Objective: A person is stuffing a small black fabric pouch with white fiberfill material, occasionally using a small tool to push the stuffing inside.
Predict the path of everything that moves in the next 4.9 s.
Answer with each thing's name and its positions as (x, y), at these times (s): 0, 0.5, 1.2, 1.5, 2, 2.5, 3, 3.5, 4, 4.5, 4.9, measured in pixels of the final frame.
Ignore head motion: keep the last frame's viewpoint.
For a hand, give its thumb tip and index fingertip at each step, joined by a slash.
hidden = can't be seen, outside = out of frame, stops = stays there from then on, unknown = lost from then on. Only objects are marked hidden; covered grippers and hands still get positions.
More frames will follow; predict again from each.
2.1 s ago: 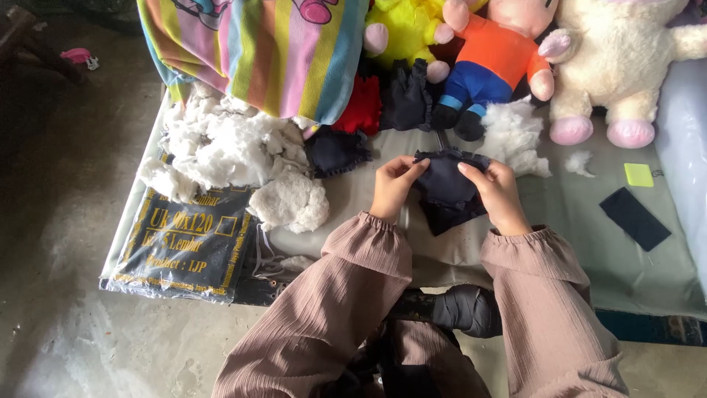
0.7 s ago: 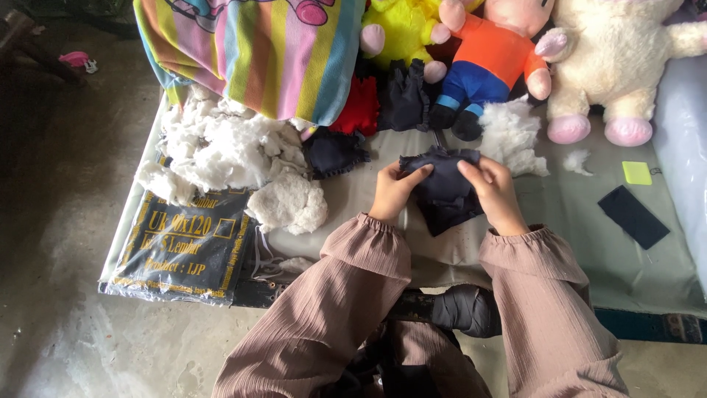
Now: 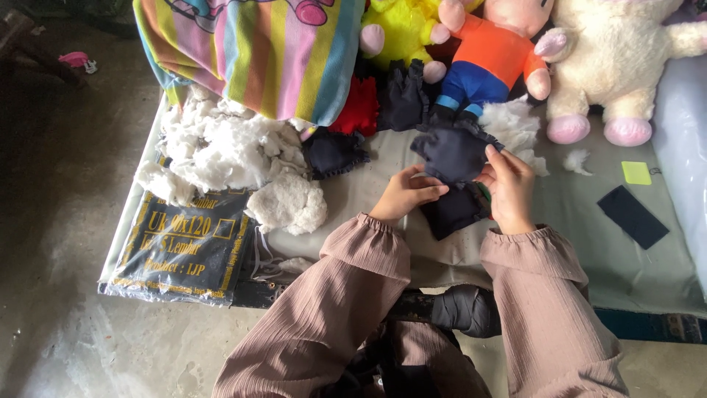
black stuffed fabric pouch: (454, 154) (447, 141) (453, 161) (452, 162) (437, 181) (457, 225) (446, 188) (455, 211) (459, 202) (444, 176) (443, 183)
purple-handled screwdriver: (441, 142) (441, 142) (441, 142) (441, 142) (441, 142) (441, 142) (449, 149) (508, 141) (526, 138) (519, 138) (525, 150)
left hand: (444, 189)/(435, 172) (435, 173)/(432, 182) (432, 171)/(430, 184) (422, 157)/(419, 167) (428, 159)/(426, 160) (462, 221)/(465, 210) (447, 192)/(446, 168) (463, 215)/(456, 190) (455, 195)/(445, 171) (447, 184)/(443, 168) (452, 192)/(449, 170)
right hand: (488, 149)/(486, 162) (473, 158)/(474, 156) (453, 170)/(466, 139) (458, 165)/(466, 150) (522, 150)/(518, 141) (454, 180)/(449, 156) (449, 175)/(444, 161) (526, 140)/(522, 132) (544, 140)/(545, 130) (540, 139)/(539, 129) (558, 133)/(541, 121)

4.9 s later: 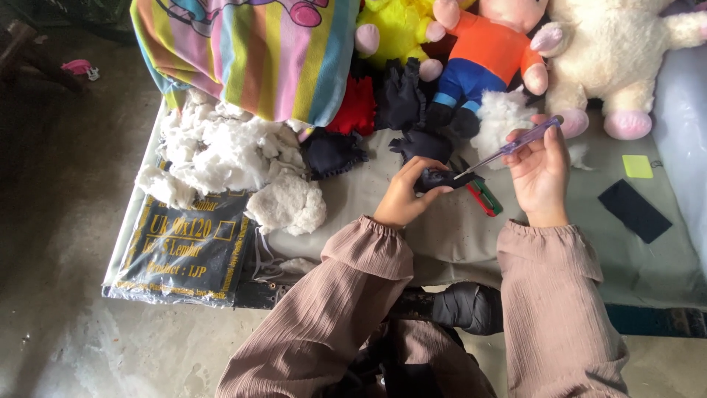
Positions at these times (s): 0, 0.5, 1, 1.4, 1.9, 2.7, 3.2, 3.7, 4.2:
black stuffed fabric pouch: (440, 180) (443, 183) (443, 182) (443, 184) (440, 191) (444, 197) stops
purple-handled screwdriver: (515, 145) (519, 147) (498, 151) (498, 157) (494, 158) (493, 154) stops
left hand: (448, 189)/(445, 168) (451, 191)/(447, 171) (450, 192)/(445, 171) (450, 192)/(447, 174) (446, 188)/(436, 182) (451, 195)/(445, 187) (453, 194)/(438, 180) stops
right hand: (553, 128)/(536, 116) (556, 131)/(538, 114) (531, 141)/(517, 121) (519, 150)/(505, 136) (506, 148)/(494, 138) (517, 141)/(499, 132) (525, 138)/(506, 131) (525, 139)/(507, 131) (520, 140)/(504, 131)

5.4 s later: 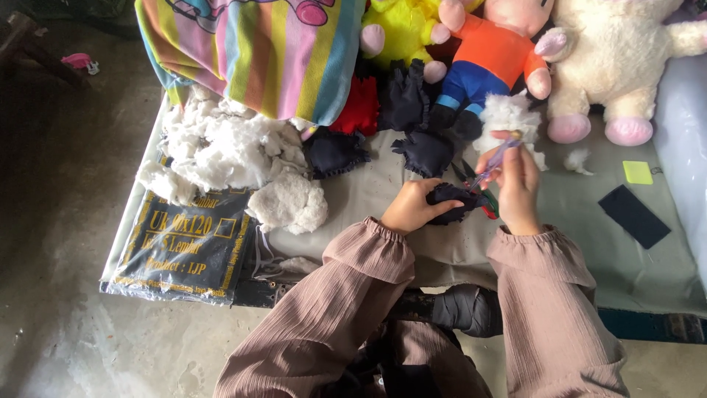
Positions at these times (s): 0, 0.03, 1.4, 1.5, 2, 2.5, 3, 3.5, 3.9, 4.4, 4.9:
black stuffed fabric pouch: (451, 202) (451, 202) (448, 202) (448, 202) (442, 198) (450, 226) (445, 251) (440, 164) (460, 150) (406, 119) (405, 112)
purple-handled screwdriver: (495, 161) (492, 161) (493, 156) (497, 155) (516, 151) (481, 157) (372, 178) stops
left hand: (463, 205)/(445, 182) (463, 205)/(445, 182) (457, 200)/(441, 180) (459, 202)/(441, 180) (452, 182)/(445, 181) (464, 215)/(456, 215) (461, 246)/(468, 239) (443, 180)/(443, 169) (448, 181)/(437, 143) (398, 135)/(379, 124) (399, 135)/(366, 104)
right hand: (515, 147)/(494, 134) (513, 147)/(492, 133) (517, 142)/(506, 126) (524, 143)/(513, 126) (549, 140)/(542, 128) (497, 154)/(495, 152) (421, 201)/(412, 159) (492, 147)/(448, 149) (456, 166)/(459, 148) (446, 169)/(453, 145) (440, 172)/(436, 160)

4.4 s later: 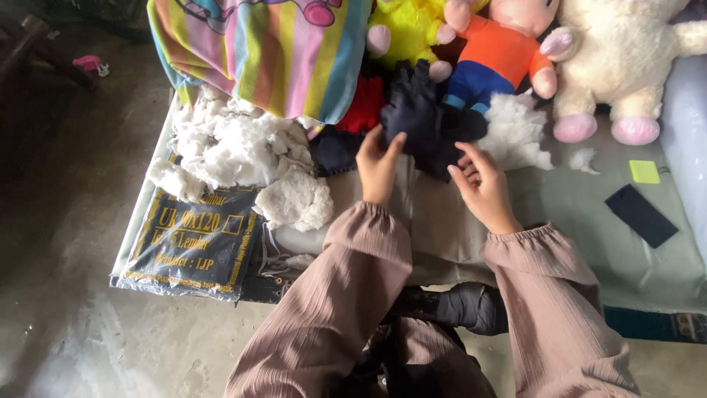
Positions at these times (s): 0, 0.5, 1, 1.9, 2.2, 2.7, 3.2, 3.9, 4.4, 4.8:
black stuffed fabric pouch: (412, 117) (412, 107) (402, 128) stops
black stuffed fabric pouch: (437, 157) (437, 157) (470, 153) (447, 181) (448, 180) (459, 149) (416, 140) stops
black frilled fabric pouch: (412, 80) (412, 80) (412, 80) (412, 80) (412, 80) (412, 80) (412, 80) (405, 86) (401, 77) (453, 120)
left hand: (404, 134)/(385, 123) (405, 134)/(372, 104) (404, 145)/(395, 119) (455, 154)/(456, 149) (448, 160)/(447, 156) (419, 138)/(409, 126) (411, 146)/(401, 121) (432, 167)/(419, 131) (431, 164)/(415, 124) (429, 153)/(410, 124)
right hand: (451, 167)/(459, 144) (446, 171)/(442, 159) (504, 146)/(499, 141) (457, 159)/(456, 160) (451, 162)/(455, 160) (487, 150)/(489, 151) (440, 156)/(452, 136) (410, 86)/(421, 81) (407, 81)/(411, 86) (464, 102)/(480, 116)

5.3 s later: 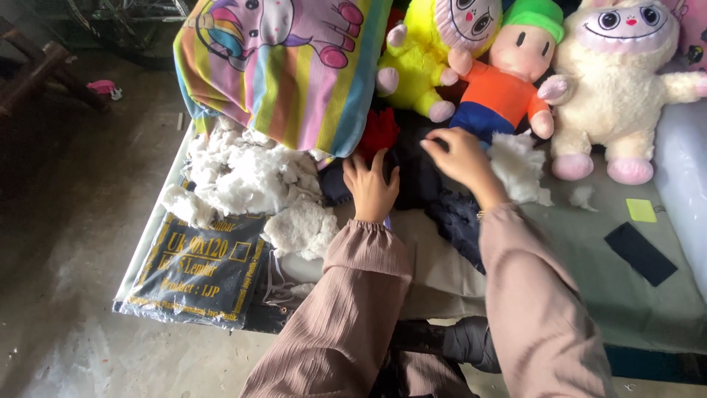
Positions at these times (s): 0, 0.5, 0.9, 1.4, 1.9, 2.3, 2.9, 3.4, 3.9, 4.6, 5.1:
black stuffed fabric pouch: hidden hidden hidden (377, 122) (377, 122) (383, 122) (409, 127) (412, 130) (406, 138) (410, 144) (436, 147)
red fabric pouch: (378, 130) (385, 136) (418, 113) (410, 113) (398, 107) (407, 96) stops
left hand: (397, 170)/(384, 150) (387, 157)/(388, 155) (394, 161)/(397, 152) (413, 181)/(406, 168) (415, 181)/(407, 167) (415, 182)/(407, 169) (416, 180)/(406, 167) (428, 185)/(408, 168) (403, 160)/(404, 169) (407, 166)/(407, 172) (412, 168)/(414, 167)
right hand: (424, 143)/(425, 136) (410, 148)/(422, 156) (419, 114)/(429, 112) (424, 114)/(434, 107) (419, 103)/(421, 101) (378, 132)/(385, 124) (423, 123)/(431, 116) (416, 132)/(425, 106) (421, 123)/(422, 127) (426, 126)/(434, 122) (450, 120)/(453, 123)

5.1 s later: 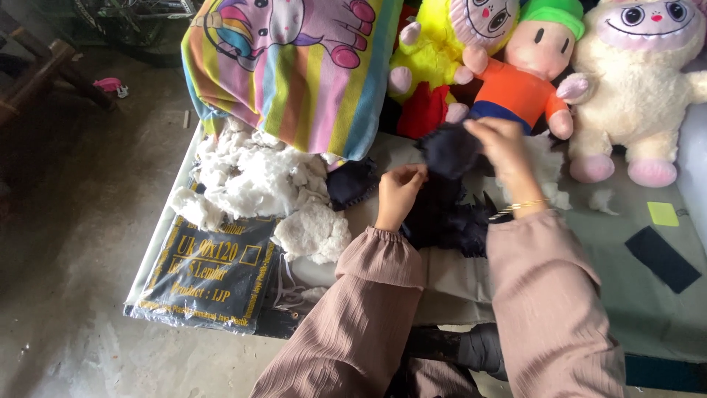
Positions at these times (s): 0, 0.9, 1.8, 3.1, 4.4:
black stuffed fabric pouch: (424, 221) (424, 221) (420, 194) (415, 139) (416, 118)
black stuffed fabric pouch: (442, 192) (429, 140) (413, 124) hidden hidden
black stuffed fabric pouch: (450, 149) (522, 188) stops
black pouch with stitched edge: (352, 184) (352, 184) (352, 184) (351, 173) (407, 151)
left hand: (424, 170)/(425, 170) (422, 175)/(401, 150) (427, 179)/(410, 161) (375, 181)/(364, 169) (397, 160)/(381, 156)
right hand: (463, 121)/(466, 124) (422, 139)/(440, 117) (406, 130)/(419, 130) (417, 142)/(436, 130) (407, 144)/(411, 127)

